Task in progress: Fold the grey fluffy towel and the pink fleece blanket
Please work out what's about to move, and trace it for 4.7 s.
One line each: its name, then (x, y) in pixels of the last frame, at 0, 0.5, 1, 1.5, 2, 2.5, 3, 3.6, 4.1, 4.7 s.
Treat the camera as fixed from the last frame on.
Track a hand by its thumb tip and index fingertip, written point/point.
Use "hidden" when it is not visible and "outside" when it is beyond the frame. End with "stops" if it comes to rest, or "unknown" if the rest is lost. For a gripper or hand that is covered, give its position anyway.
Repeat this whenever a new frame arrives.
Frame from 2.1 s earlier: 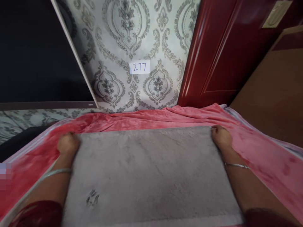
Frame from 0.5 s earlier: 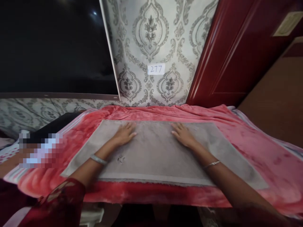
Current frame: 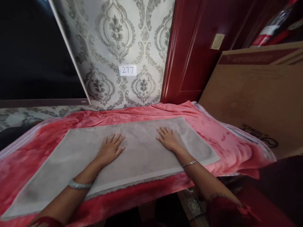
left hand: (123, 147)/(124, 137) (123, 146)/(123, 136) (123, 146)/(124, 137) (118, 159)/(121, 147) (150, 155)/(153, 142) (154, 180)/(163, 163) (171, 155)/(172, 143) (176, 185)/(185, 174) (140, 170)/(145, 155) (107, 162)/(109, 147)
right hand: (157, 137)/(157, 129) (186, 137)/(185, 131) (181, 141)/(180, 133) (182, 142)/(181, 134) (182, 142)/(180, 134) (182, 142)/(180, 135) (182, 141)/(180, 134) (180, 140)/(179, 133) (165, 148)/(163, 139) (147, 148)/(143, 139)

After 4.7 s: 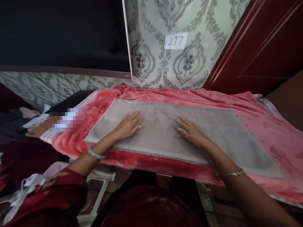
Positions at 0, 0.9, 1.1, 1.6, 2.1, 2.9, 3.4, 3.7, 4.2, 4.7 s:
left hand: (141, 128)/(144, 117) (100, 130)/(97, 125) (95, 127)/(96, 127) (95, 127)/(95, 129) (130, 108)/(128, 102) stops
right hand: (178, 129)/(174, 120) (157, 145)/(151, 134) (145, 125)/(143, 116) (130, 158)/(124, 143) (147, 125)/(146, 116) (158, 125)/(156, 115) (170, 123)/(166, 114) (178, 123)/(176, 114) (183, 143)/(172, 132) (188, 125)/(187, 115)

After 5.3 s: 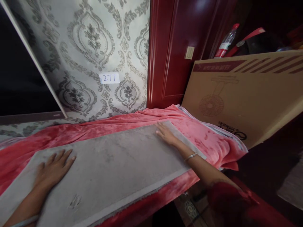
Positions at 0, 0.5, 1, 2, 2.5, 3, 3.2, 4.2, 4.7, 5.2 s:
grey fluffy towel: (116, 167) (116, 167) (116, 167) (116, 167) (116, 167) (116, 167) (116, 167) (121, 176) (150, 157) (153, 156)
left hand: (71, 156)/(69, 150) (71, 158)/(70, 150) (71, 157)/(69, 150) (134, 154)/(133, 142) (116, 160)/(113, 149) (43, 187)/(35, 178) (27, 195)/(17, 188) (56, 151)/(67, 145) (141, 150)/(141, 141) (152, 152)/(150, 144)
right hand: (154, 134)/(152, 126) (156, 156)/(151, 145) (162, 142)/(158, 132) (168, 139)/(167, 132) stops

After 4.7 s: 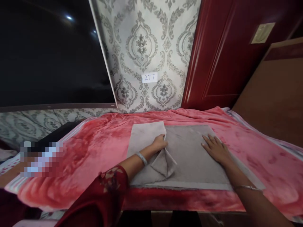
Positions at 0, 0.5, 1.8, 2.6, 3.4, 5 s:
left hand: (169, 144)/(170, 137) (180, 150)/(180, 142) (134, 144)/(134, 137) (139, 131)/(135, 128) (141, 123)/(138, 126) (140, 124)/(139, 123)
right hand: (202, 143)/(202, 136) (202, 142)/(203, 135) (180, 138)/(180, 139) (171, 132)/(171, 136) (170, 126)/(169, 121) (177, 143)/(178, 134)

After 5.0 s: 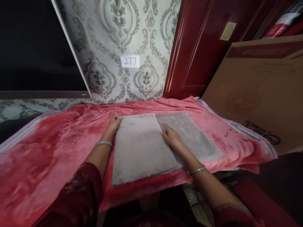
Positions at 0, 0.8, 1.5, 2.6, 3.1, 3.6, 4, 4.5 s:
left hand: (122, 117)/(120, 116) (139, 133)/(139, 125) (151, 169)/(158, 154) (137, 179)/(146, 163) (137, 181)/(146, 164) (136, 176)/(144, 162) (134, 173)/(143, 160) (134, 171)/(144, 160)
right hand: (162, 132)/(162, 124) (152, 146)/(153, 134) (143, 134)/(138, 127) (124, 140)/(118, 133) (124, 125)/(122, 119) (132, 127)/(130, 120) (145, 120)/(146, 114) (179, 124)/(180, 119)

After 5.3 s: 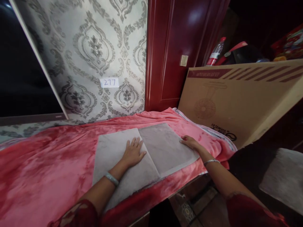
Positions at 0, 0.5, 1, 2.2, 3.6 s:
grey fluffy towel: (143, 156) (141, 157) (131, 160) (129, 162) (128, 164)
left hand: (145, 151)/(143, 141) (143, 148)/(144, 142) (124, 137)/(126, 134) (114, 142)/(114, 133) (127, 147)/(124, 138)
right hand: (181, 141)/(179, 139) (166, 131)/(161, 130) unknown

